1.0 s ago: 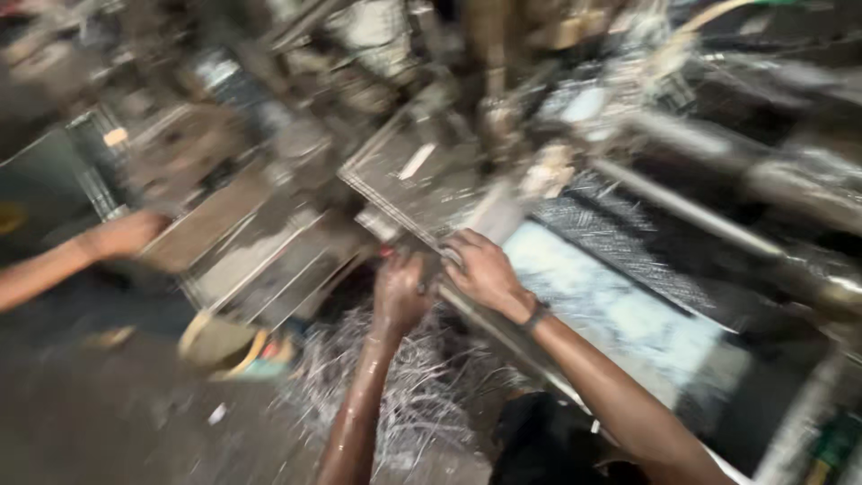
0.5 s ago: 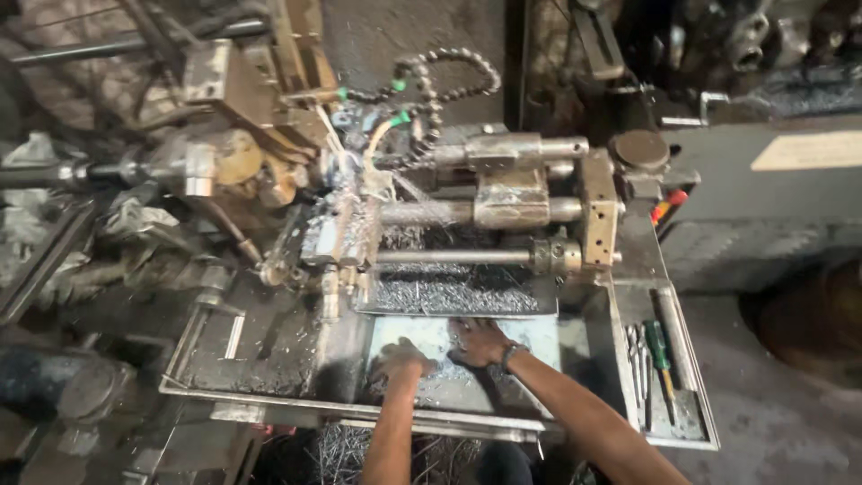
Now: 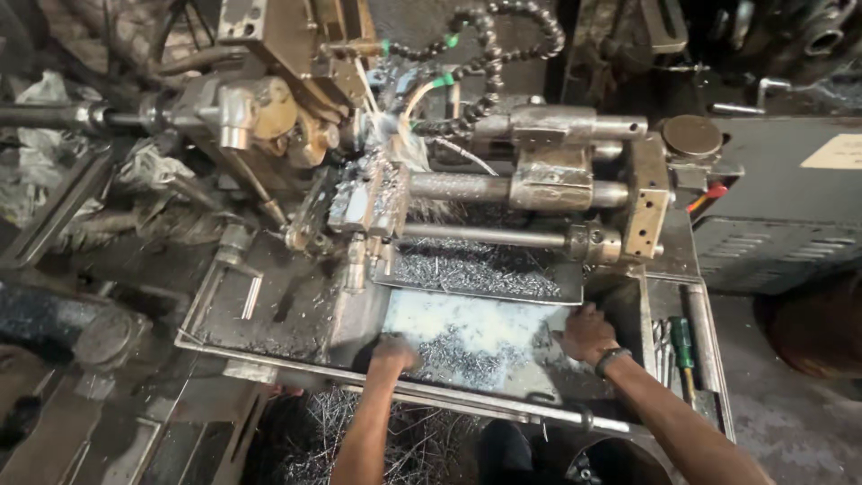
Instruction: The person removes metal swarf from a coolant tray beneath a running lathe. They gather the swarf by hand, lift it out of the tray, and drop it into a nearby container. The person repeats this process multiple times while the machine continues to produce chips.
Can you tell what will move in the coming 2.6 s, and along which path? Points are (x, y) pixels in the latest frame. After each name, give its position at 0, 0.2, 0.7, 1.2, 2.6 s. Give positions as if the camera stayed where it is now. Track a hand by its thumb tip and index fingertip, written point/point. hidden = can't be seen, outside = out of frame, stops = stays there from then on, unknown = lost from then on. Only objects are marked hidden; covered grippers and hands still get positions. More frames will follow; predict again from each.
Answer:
left hand: (424, 357)/(408, 338) (441, 359)/(426, 356) (450, 334)/(441, 287) (437, 363)/(439, 323) (451, 383)/(443, 374)
right hand: (545, 324)/(584, 305) (497, 345)/(526, 318) (458, 338)/(456, 324) (470, 358)/(465, 327) (460, 345)/(454, 357)

